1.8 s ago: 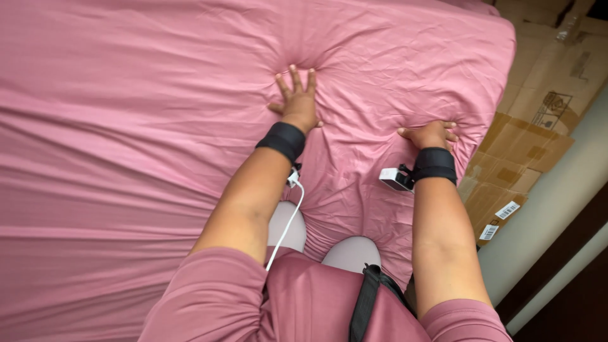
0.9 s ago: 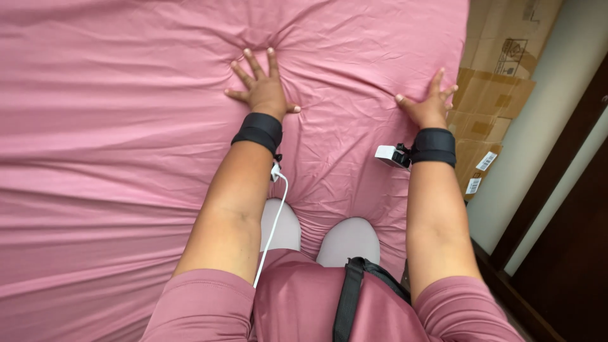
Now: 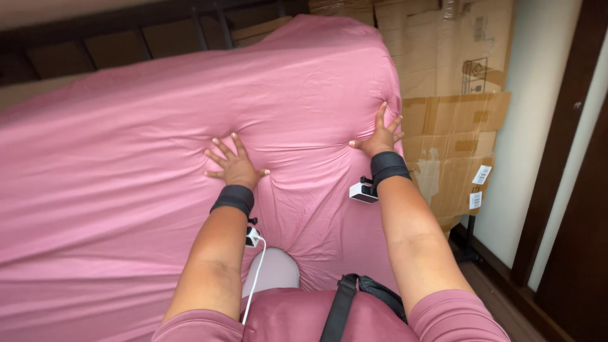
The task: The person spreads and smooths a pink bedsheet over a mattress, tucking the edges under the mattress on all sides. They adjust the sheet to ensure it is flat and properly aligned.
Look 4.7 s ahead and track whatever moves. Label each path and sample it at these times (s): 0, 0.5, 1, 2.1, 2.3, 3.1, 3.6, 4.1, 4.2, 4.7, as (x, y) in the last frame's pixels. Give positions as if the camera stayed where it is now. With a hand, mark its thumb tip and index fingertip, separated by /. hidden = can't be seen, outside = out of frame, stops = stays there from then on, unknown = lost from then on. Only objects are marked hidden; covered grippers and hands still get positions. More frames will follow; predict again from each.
left hand: (270, 172)/(232, 133) (278, 180)/(242, 143) (301, 244)/(274, 215) (298, 266)/(274, 244) (281, 307)/(261, 287) outside outside outside outside outside
right hand: (349, 145)/(387, 102) (355, 153)/(392, 113) unknown

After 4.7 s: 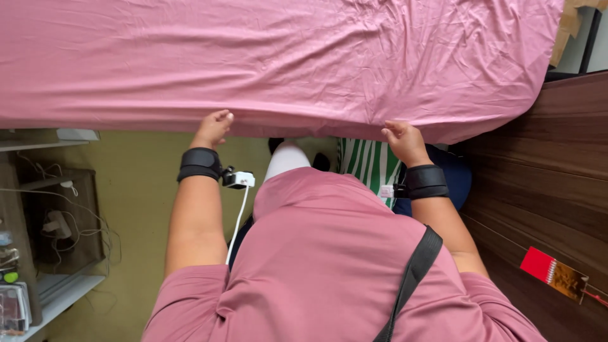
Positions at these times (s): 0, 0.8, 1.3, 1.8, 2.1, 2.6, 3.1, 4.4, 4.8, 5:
pink fitted bedsheet covering a mattress: (257, 33) outside outside (240, 8) (239, 10) outside outside outside outside outside
left hand: (232, 115)/(228, 111) (218, 133)/(212, 128) (212, 137)/(208, 138) (138, 109)/(124, 110) (126, 117)/(127, 124) (119, 133)/(124, 138) (49, 122)/(57, 130) outside outside outside
right hand: (384, 128)/(387, 120) (312, 142)/(316, 130) (315, 155)/(318, 150) (278, 121)/(278, 115) (248, 109)/(249, 104) (238, 107)/(241, 103) (172, 92)/(178, 89) (194, 79)/(206, 75) (160, 73)/(197, 50) (162, 73)/(200, 51)

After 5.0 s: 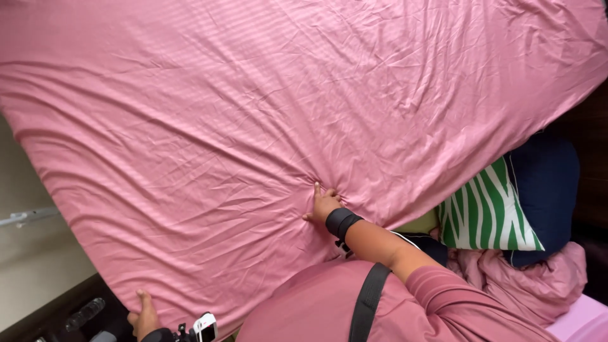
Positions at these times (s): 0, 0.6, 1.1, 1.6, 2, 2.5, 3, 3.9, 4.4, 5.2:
pink fitted bedsheet covering a mattress: (261, 109) (279, 115) (277, 137) (307, 121) (319, 117) (348, 78) (351, 77) (332, 99) stops
left hand: (142, 285)/(135, 312) (153, 287)/(127, 315) (285, 200)/(274, 187) (404, 199)/(395, 188) (427, 200)/(423, 184) (428, 202)/(414, 181) (415, 193)/(407, 185) (427, 199)/(409, 185) (382, 210)/(360, 193) (240, 276)/(227, 266)
right hand: (302, 216)/(318, 179) (318, 195)/(319, 175) (397, 189)/(405, 179) (442, 186)/(448, 183) (441, 172)/(433, 174) (429, 172)/(426, 172) (425, 179)/(427, 177) (471, 158)/(471, 151) (540, 168)/(549, 148) (348, 244)/(341, 237)

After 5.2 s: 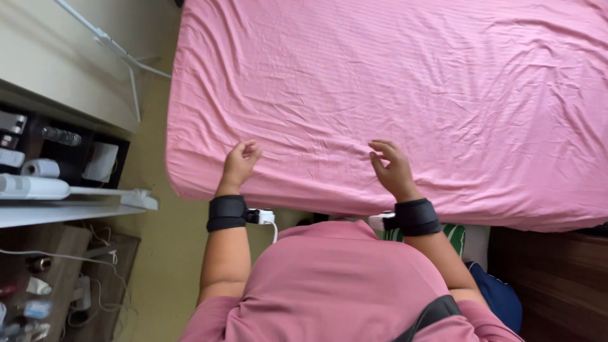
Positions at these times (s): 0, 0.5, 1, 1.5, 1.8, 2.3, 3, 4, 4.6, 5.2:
pink fitted bedsheet covering a mattress: (399, 90) (373, 88) (361, 90) (358, 99) (346, 95) (347, 93) (341, 101) (391, 118) stops
left hand: (262, 151)/(255, 142) (200, 161)/(182, 158) (193, 147)/(186, 147) (196, 127)/(188, 118) (201, 103)/(197, 92) (202, 87)/(202, 89) (204, 83)/(205, 84) (200, 102)/(205, 104) (188, 45)/(191, 49) (210, 2)/(212, 2)
right hand: (373, 153)/(372, 144) (294, 132)/(293, 124) (233, 155)/(236, 147) (242, 152)/(253, 146) (220, 129)/(239, 121) (211, 138)/(239, 120) (213, 141)/(238, 123) (222, 150)/(232, 153) (179, 53)/(188, 57) (203, 11)/(210, 16)

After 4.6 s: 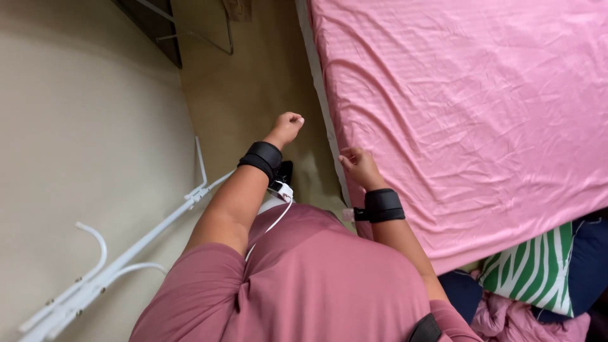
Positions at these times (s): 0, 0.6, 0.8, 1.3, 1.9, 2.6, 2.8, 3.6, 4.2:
pink fitted bedsheet covering a mattress: (480, 90) (480, 90) (466, 55) (450, 30) outside (434, 4) (438, 7) (442, 18) (438, 32)
left hand: (303, 118)/(302, 119) (293, 46)/(295, 44) (299, 35)/(300, 38) outside/(292, 6) outside (284, 13)/(288, 11) (286, 23)/(289, 20) (304, 12)/(304, 6) (292, 15)/(290, 8)
right hand: (341, 157)/(343, 153) (345, 92)/(347, 90) (345, 75)/(348, 74) (329, 52)/(329, 54) (325, 40)/(325, 44) outside outside outside outside

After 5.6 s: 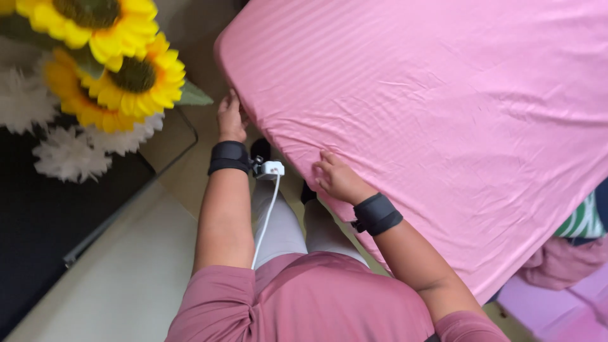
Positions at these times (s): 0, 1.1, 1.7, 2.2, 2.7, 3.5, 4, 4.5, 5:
pink fitted bedsheet covering a mattress: (447, 100) (464, 107) (460, 85) (470, 75) (452, 121) stops
left hand: (236, 96)/(238, 94) (301, 121)/(281, 115) (301, 71)/(280, 67) (304, 57)/(293, 56) (271, 99)/(265, 95) (291, 137)/(285, 127) (333, 199)/(328, 191) (336, 222)/(334, 218) (365, 216)/(360, 214)
right hand: (319, 179)/(314, 163) (365, 184)/(368, 156) (351, 147)/(356, 114) (369, 131)/(378, 110) (366, 154)/(368, 138) (387, 194)/(391, 180) (424, 224)/(426, 212) (413, 246)/(414, 236) (434, 251)/(433, 240)

